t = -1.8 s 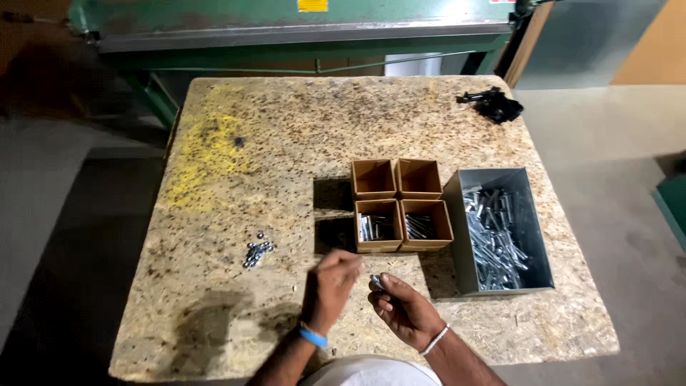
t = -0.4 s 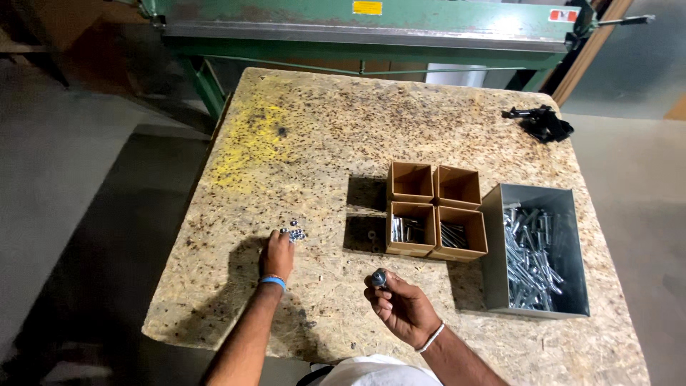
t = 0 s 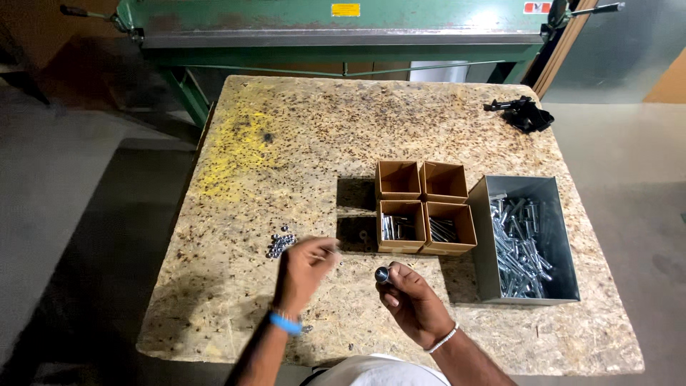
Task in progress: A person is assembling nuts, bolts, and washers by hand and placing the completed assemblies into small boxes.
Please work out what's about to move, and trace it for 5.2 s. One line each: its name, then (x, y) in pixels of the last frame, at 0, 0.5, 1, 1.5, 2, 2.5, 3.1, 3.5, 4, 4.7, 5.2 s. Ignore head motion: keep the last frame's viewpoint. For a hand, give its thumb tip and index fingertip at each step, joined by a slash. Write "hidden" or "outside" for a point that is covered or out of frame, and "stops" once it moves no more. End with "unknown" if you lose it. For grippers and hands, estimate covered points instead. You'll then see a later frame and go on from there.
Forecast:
steel anchor bolt with sleeve and washer: (384, 277) (384, 284) (388, 281) (384, 278) (383, 276) (384, 280) (410, 285) (538, 256) hidden hidden hidden
small steel nut: hidden (377, 283) (381, 280) (375, 277) (376, 276) (378, 279) (404, 286) hidden hidden hidden hidden
left hand: (337, 257)/(336, 242) (379, 290)/(379, 275) (387, 289)/(380, 272) (377, 290)/(390, 256) (360, 281)/(386, 267) (372, 280)/(380, 274) (393, 291)/(393, 281) (391, 288)/(391, 279) (380, 283)/(377, 286) (362, 281)/(359, 277) (384, 230)/(386, 234)
right hand: (391, 275)/(393, 279) (389, 283)/(393, 291) (390, 281)/(394, 290) (389, 277)/(392, 282) (390, 275)/(390, 280) (388, 278)/(391, 284) (413, 291)/(416, 291) (527, 249)/(531, 247) (438, 225)/(427, 216) (445, 221)/(437, 213) (450, 274)/(440, 255)

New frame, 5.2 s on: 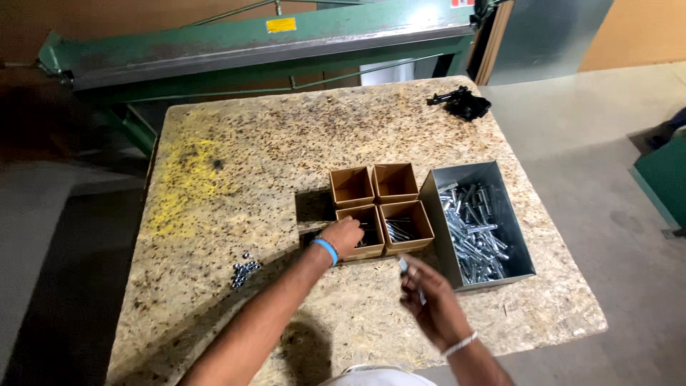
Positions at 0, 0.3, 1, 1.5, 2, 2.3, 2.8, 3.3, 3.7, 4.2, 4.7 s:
steel bolt: (412, 279) (407, 309) (408, 297) (410, 290) (365, 283) (346, 300) (354, 313) (370, 301) stops
steel sleeve tube: hidden hidden hidden (359, 226) (319, 285) (314, 304) (359, 314) (375, 305) stops
left hand: (349, 238)/(352, 241) (354, 235)/(355, 235) (351, 241)/(357, 232) (359, 226)/(360, 226) (322, 289)/(315, 282) (314, 310)/(309, 301) (317, 271)/(315, 270) (322, 257)/(327, 252) (325, 255)/(326, 249) (334, 259)/(330, 254) (327, 265)/(326, 263)
right hand: (410, 274)/(400, 256) (402, 307)/(400, 302) (405, 293)/(403, 294) (411, 292)/(408, 290) (374, 286)/(371, 284) (355, 299)/(356, 301) (355, 308)/(358, 309) (372, 299)/(373, 298) stops

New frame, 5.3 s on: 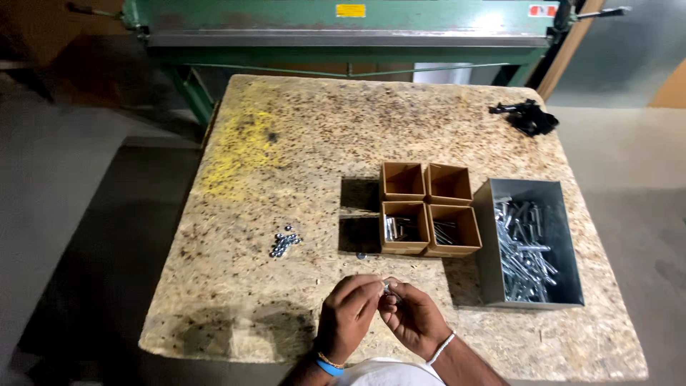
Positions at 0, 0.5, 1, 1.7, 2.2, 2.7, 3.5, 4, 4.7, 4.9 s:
steel bolt: (388, 292) (373, 295) (373, 293) (374, 283) (382, 282) (382, 279) (384, 300) (382, 303) (384, 301) (388, 301)
flat steel washer: (386, 286) (367, 289) (368, 288) (374, 282) (382, 281) (381, 278) (381, 299) stops
small steel nut: hidden hidden hidden hidden hidden (363, 266) (380, 301) (378, 303) (383, 302) (385, 302)
left hand: (379, 290)/(382, 283) (358, 295)/(361, 294) (360, 293)/(362, 291) (291, 249)/(289, 240) (290, 238)/(289, 243) (364, 274)/(368, 258) (377, 304)/(385, 297) (391, 320)/(388, 288) (373, 311)/(402, 290) (355, 303)/(393, 306)
right hand: (392, 286)/(389, 285) (372, 290)/(376, 289) (371, 285)/(374, 285) (380, 283)/(388, 284) (386, 283)/(391, 281) (388, 277)/(392, 282) (384, 293)/(391, 297) (386, 297)/(393, 303) (386, 297)/(393, 296) (386, 299)/(395, 296)

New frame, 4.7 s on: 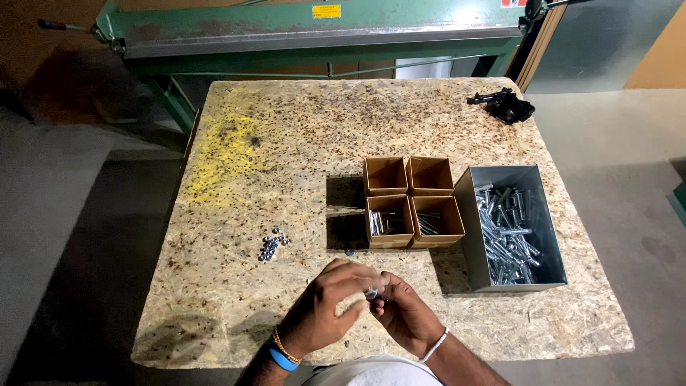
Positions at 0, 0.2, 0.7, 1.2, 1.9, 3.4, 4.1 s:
steel bolt: (374, 294) (378, 293) (381, 289) (393, 297) (512, 253) hidden hidden
flat steel washer: (372, 293) (375, 293) (382, 294) (388, 295) hidden hidden hidden
pile of steel washers: (349, 232) (349, 232) (349, 232) (349, 232) (348, 228) (351, 277) (351, 277)
left hand: (361, 303)/(388, 279) (343, 296)/(379, 296) (342, 293)/(378, 288) (385, 299)/(381, 292) (348, 231)/(339, 216) (306, 273)/(301, 255) (306, 281)/(307, 273)
right hand: (376, 289)/(382, 288) (376, 291)/(384, 288) (380, 288)/(387, 288) (392, 292)/(393, 293) (500, 247)/(500, 242) (445, 277)/(449, 258) (428, 224)/(425, 220)

